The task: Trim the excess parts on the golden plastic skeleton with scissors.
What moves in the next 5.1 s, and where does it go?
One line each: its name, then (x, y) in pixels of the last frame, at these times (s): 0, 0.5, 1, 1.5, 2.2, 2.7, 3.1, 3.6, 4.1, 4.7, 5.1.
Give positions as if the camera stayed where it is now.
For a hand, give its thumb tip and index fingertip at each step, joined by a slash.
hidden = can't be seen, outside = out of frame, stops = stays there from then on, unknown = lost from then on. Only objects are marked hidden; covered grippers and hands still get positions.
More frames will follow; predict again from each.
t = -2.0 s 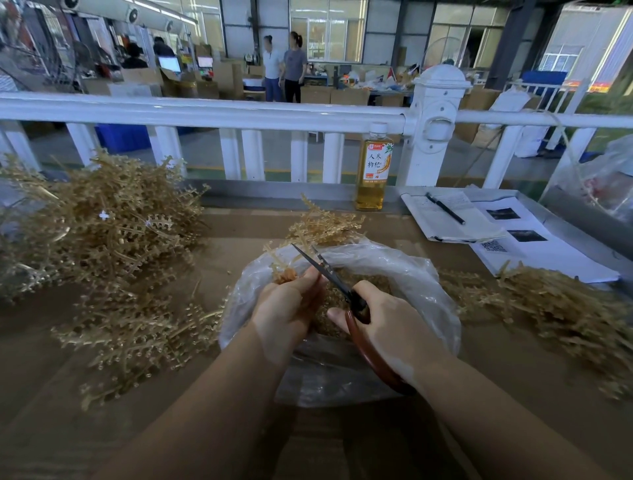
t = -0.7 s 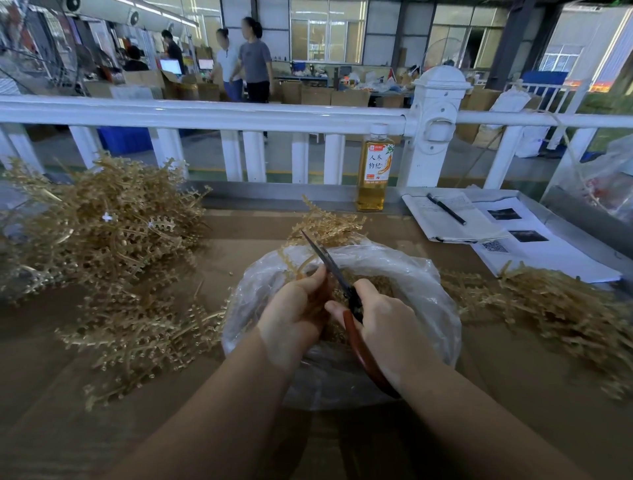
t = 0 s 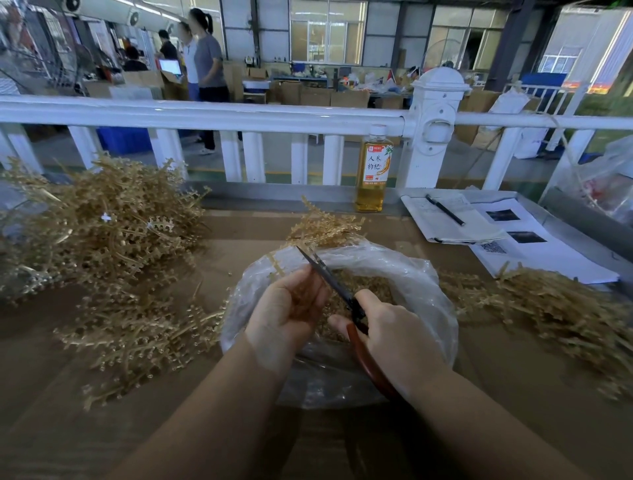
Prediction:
golden plastic sprig: (295, 267) (298, 270) (300, 267) (298, 273) (300, 269) (303, 271) (307, 274) (306, 274) (301, 271) (292, 265) (294, 268)
left hand: (318, 268)/(319, 267) (322, 278)/(322, 278) (319, 272)/(320, 269) (325, 280)/(322, 271) (328, 282)/(325, 274) (328, 287)/(323, 280) (329, 290)/(324, 282) (329, 291)/(326, 283) (318, 284)/(317, 280) (311, 282)/(305, 275) (317, 285)/(310, 281)
right hand: (329, 311)/(351, 313) (327, 309)/(350, 309) (330, 307)/(353, 308) (329, 306)/(353, 309) (321, 298)/(345, 305) (327, 301)/(351, 309) (326, 299)/(350, 308) (325, 296)/(350, 308) (330, 304)/(353, 310) (329, 314)/(349, 315) (328, 312)/(351, 315)

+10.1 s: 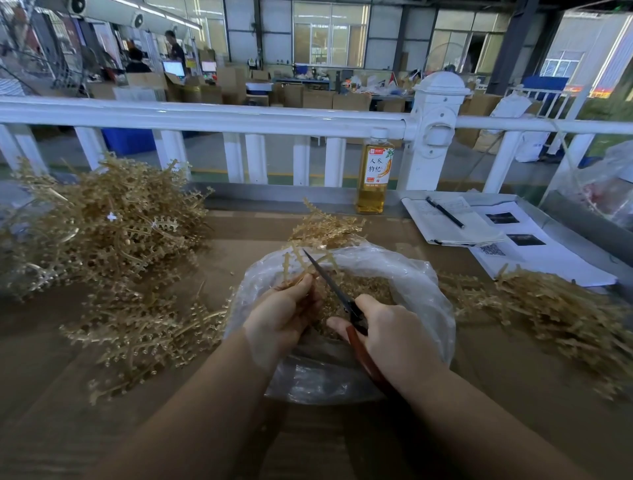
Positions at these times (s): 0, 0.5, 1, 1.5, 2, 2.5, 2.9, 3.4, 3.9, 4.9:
golden plastic sprig: (304, 265) (311, 264) (308, 269) (313, 273) (313, 277) (318, 280) (321, 278) (322, 280) (324, 281) (323, 291)
left hand: (314, 281)/(318, 280) (318, 266)/(323, 270) (314, 270)/(314, 273) (316, 273)/(319, 272) (318, 280)/(323, 277) (321, 280)/(320, 280) (325, 280)/(325, 280) (325, 279)/(328, 279) (324, 282)/(330, 278) (317, 305)/(327, 299)
right hand: (327, 313)/(351, 316) (332, 304)/(350, 301) (329, 305)/(349, 306) (328, 310)/(347, 306) (324, 308)/(346, 305) (321, 306)/(345, 309) (321, 300)/(347, 306) (317, 298)/(346, 308) (316, 297)/(344, 306) (331, 305)/(353, 303)

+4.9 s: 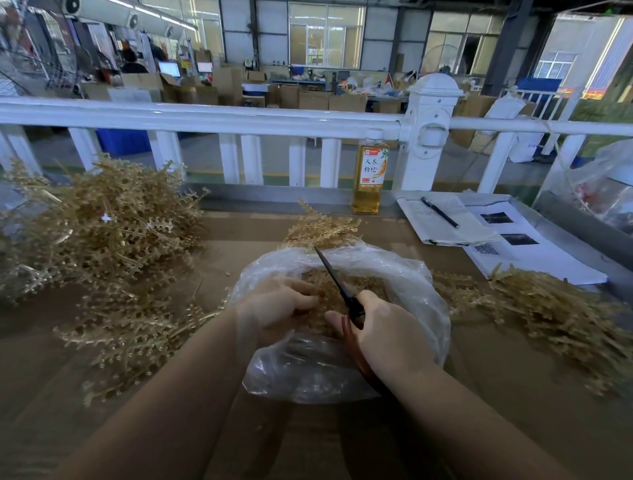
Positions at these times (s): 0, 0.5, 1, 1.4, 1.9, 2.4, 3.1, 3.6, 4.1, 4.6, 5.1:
golden plastic sprig: (318, 291) (317, 293) (321, 286) (322, 287) (327, 294) (324, 282) (321, 272) (319, 270) (316, 272) (324, 280) (323, 279)
left hand: (312, 305)/(322, 299) (302, 302)/(322, 290) (319, 301)/(322, 268) (316, 300)/(323, 284) (322, 309)/(326, 298) (319, 307)/(320, 288) (316, 289)/(317, 271) (316, 292)/(318, 270) (313, 291)/(288, 270) (318, 296)/(308, 275) (317, 292)/(315, 280)
right hand: (326, 305)/(348, 302) (321, 308)/(343, 302) (328, 303)/(346, 304) (330, 303)/(352, 301) (332, 304)/(350, 299) (330, 308)/(350, 305) (327, 314)/(346, 312) (326, 319)/(348, 319) (323, 319)/(345, 315) (328, 311)/(350, 312) (332, 310)/(353, 314)

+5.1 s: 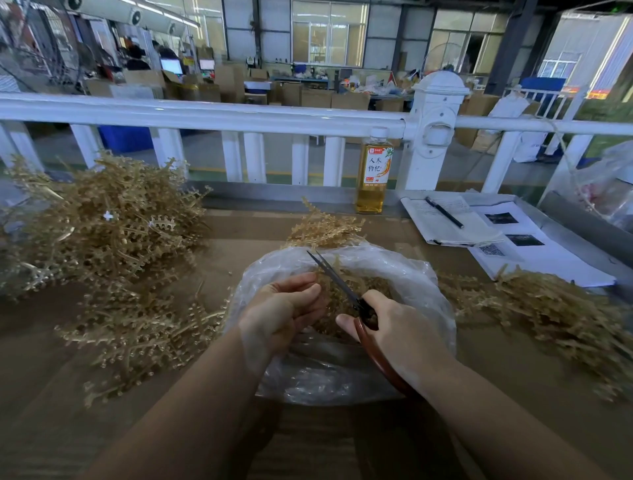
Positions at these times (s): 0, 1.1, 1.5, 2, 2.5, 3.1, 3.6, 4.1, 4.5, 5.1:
red-handled scissors: (361, 305) (353, 311) (355, 313) (355, 314) (349, 313) (353, 315) (353, 309) (346, 312) (349, 310) (356, 308)
golden plastic sprig: (326, 279) (311, 266) (312, 267) (311, 267) (310, 267) (314, 267) (320, 270) (317, 268) (321, 265) (322, 269)
left hand: (320, 292)/(318, 280) (311, 279)/(298, 277) (313, 279)/(300, 277) (314, 280)/(314, 272) (316, 281)/(316, 271) (311, 273)/(311, 272) (311, 281)/(317, 273) (308, 280)/(316, 277) (313, 280)/(317, 273) (315, 283)/(313, 279)
right hand: (336, 311)/(357, 315) (325, 320)/(349, 315) (329, 319)/(351, 311) (331, 320)/(351, 310) (323, 316)/(347, 312) (327, 319)/(353, 317) (332, 319)/(352, 304) (327, 319)/(342, 298) (340, 310)/(347, 295) (334, 308)/(354, 307)

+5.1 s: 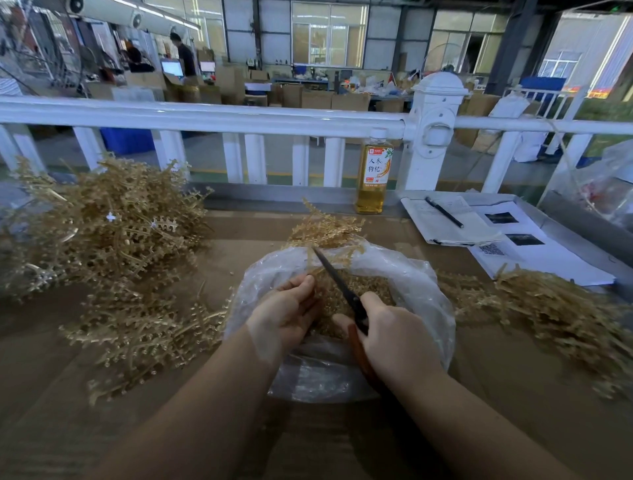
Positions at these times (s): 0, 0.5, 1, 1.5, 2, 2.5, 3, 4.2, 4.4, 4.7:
red-handled scissors: (356, 307) (357, 308) (358, 302) (354, 309) (349, 306) (349, 307) (349, 306) (344, 306) stops
golden plastic sprig: (322, 268) (324, 273) (319, 274) (320, 276) (323, 278) (325, 280) stops
left hand: (316, 282)/(314, 278) (321, 276)/(320, 278) (315, 276)/(318, 272) (312, 281)/(315, 277) (317, 283)/(321, 276) (317, 283)/(321, 277) (317, 288)/(326, 280) stops
right hand: (334, 307)/(354, 307) (332, 312)/(355, 311) (332, 302)/(352, 310) (329, 315)/(350, 309) (325, 309)/(351, 309) (324, 312)/(353, 310) (326, 313)/(350, 299) (320, 307)/(347, 309) stops

